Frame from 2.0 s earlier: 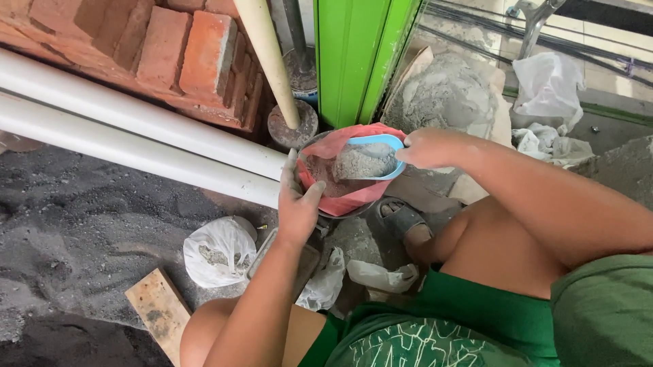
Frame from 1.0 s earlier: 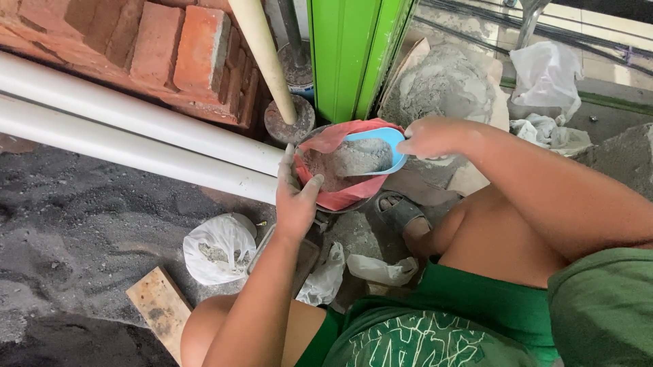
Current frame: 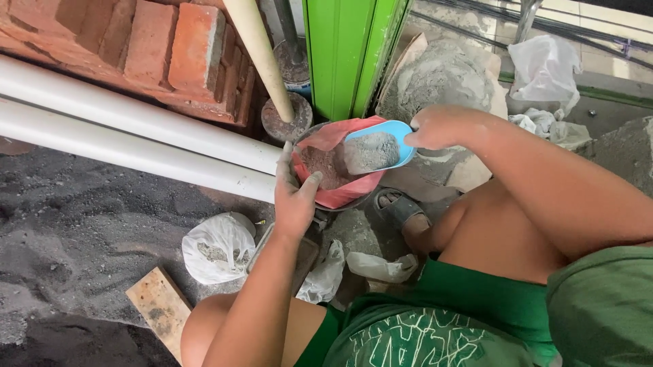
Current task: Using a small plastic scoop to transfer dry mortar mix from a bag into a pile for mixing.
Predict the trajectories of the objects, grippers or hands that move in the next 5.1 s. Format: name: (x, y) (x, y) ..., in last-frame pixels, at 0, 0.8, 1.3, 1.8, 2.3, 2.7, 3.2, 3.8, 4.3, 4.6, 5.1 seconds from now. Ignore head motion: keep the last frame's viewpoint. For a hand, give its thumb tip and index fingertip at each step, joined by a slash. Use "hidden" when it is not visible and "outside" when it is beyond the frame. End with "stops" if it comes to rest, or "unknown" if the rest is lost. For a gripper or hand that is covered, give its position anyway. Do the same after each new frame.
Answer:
blue plastic scoop: (382, 148) (376, 147) (357, 161) (370, 144) (385, 143) (373, 142) (366, 141) (371, 155) (350, 143) (353, 159) (359, 167)
left hand: (312, 173)/(284, 145) (318, 174)/(288, 143) (321, 178)/(292, 143) stops
right hand: (409, 134)/(422, 134) (403, 135)/(418, 135) (372, 157)/(388, 161) (399, 137)/(411, 139) (415, 134)/(427, 131) (390, 135)/(407, 148) (380, 135)/(393, 152) (392, 135)/(418, 136) (386, 134)/(390, 140) (387, 148)/(390, 156) (389, 161)/(391, 158)

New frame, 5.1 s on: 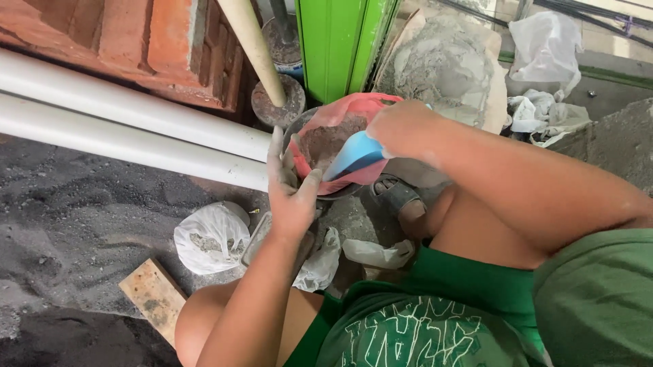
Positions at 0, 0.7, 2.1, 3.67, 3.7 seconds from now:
blue plastic scoop: (356, 155) (344, 112) (322, 49) (457, 76) (464, 75)
left hand: (314, 173)/(273, 127) (305, 166)/(281, 135) (299, 148)/(277, 121) (261, 257)/(260, 259) (259, 258)/(260, 261)
right hand: (388, 148)/(389, 144) (380, 121)/(389, 115) (363, 81)/(361, 76) (476, 81)/(489, 96) (479, 81)/(493, 97)

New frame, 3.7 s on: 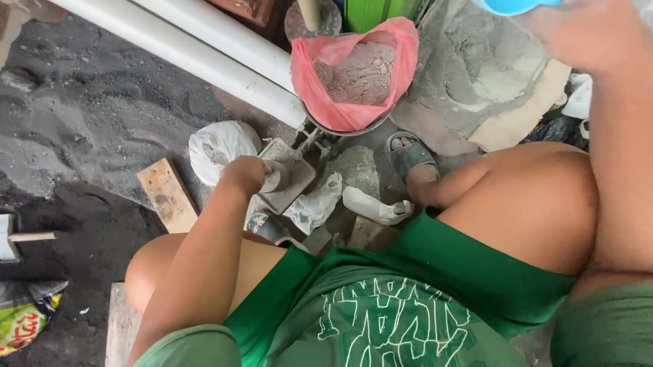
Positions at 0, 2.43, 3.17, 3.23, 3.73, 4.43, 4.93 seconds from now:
blue plastic scoop: (512, 5) (477, 99) (477, 87) (479, 85) (480, 72) (488, 66) (517, 48)
right hand: (528, 17)/(538, 39) (495, 102)/(505, 116) (494, 88)/(493, 101) (498, 89)/(500, 99) (504, 92)/(506, 91) (513, 82)/(531, 84) (558, 54)/(567, 72)

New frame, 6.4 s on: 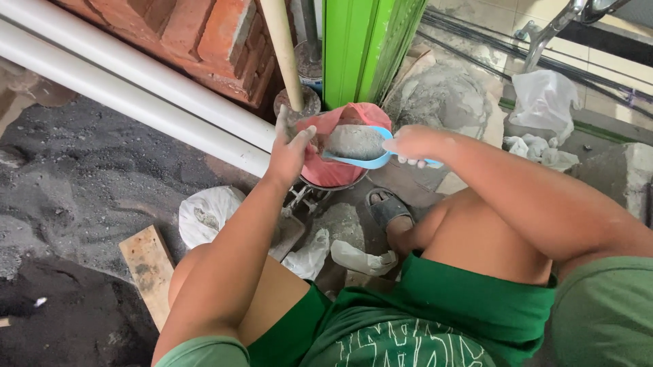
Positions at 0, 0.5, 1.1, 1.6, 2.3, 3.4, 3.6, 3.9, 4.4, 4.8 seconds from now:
blue plastic scoop: (361, 146) (365, 141) (371, 133) (370, 134) (351, 139) (388, 131) (388, 131) (375, 131) (360, 134) (361, 132)
left hand: (313, 128)/(284, 107) (304, 127)/(288, 107) (308, 127)/(293, 105) (312, 128)/(299, 105) stops
right hand: (386, 144)/(401, 145) (392, 135)/(405, 145) (396, 125)/(411, 142) (396, 125)/(408, 136) (376, 134)/(389, 140) (410, 126)/(428, 139) (414, 126)/(432, 139) (399, 126)/(417, 140) (388, 127)/(403, 138) (393, 129)/(404, 141)

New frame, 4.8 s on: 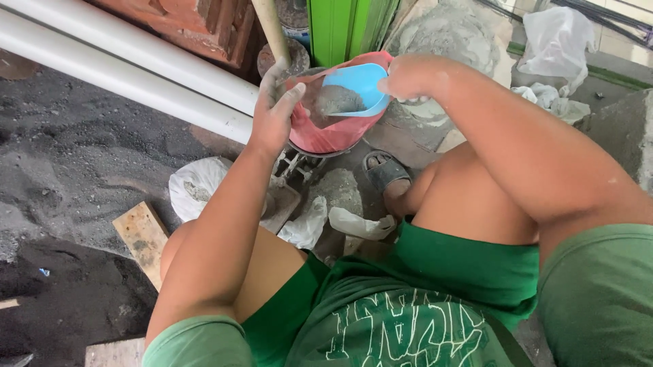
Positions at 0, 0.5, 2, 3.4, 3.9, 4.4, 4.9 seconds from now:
blue plastic scoop: (356, 91) (369, 85) (359, 66) outside (327, 28) (425, 40) (476, 34)
pink plastic bag of mortar mix: (331, 109) (332, 108) (334, 106) (318, 89) (321, 104) stops
left hand: (299, 85)/(285, 60) (299, 86)/(285, 61) (291, 84)/(276, 66) (267, 73)/(240, 36) (272, 104)/(258, 83) (266, 210)/(253, 205) (258, 207)/(261, 198)
right hand: (392, 85)/(405, 98) (404, 80)/(418, 97) (406, 84)/(411, 65) (362, 4)/(382, 12) (344, 56)/(353, 69) (428, 58)/(438, 66) (465, 38)/(484, 44)

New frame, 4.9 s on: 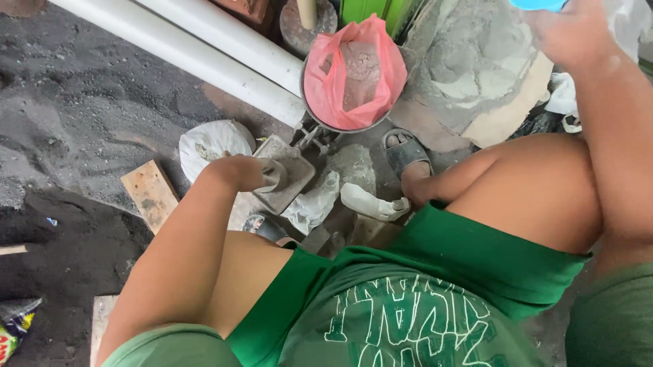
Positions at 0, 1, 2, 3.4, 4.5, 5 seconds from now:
blue plastic scoop: (537, 4) (537, 7) (503, 70) (493, 61) (543, 23) (563, 8)
left hand: (274, 177)/(277, 168) (266, 163)/(243, 152) (247, 159)/(237, 154) (243, 159)/(235, 155) (221, 183)/(212, 176) (354, 102)/(308, 89)
right hand: (523, 8)/(544, 18) (524, 17)/(523, 28) (528, 68)/(532, 87) (512, 70)/(526, 83) (560, 60)/(560, 54) (626, 14)/(614, 43)

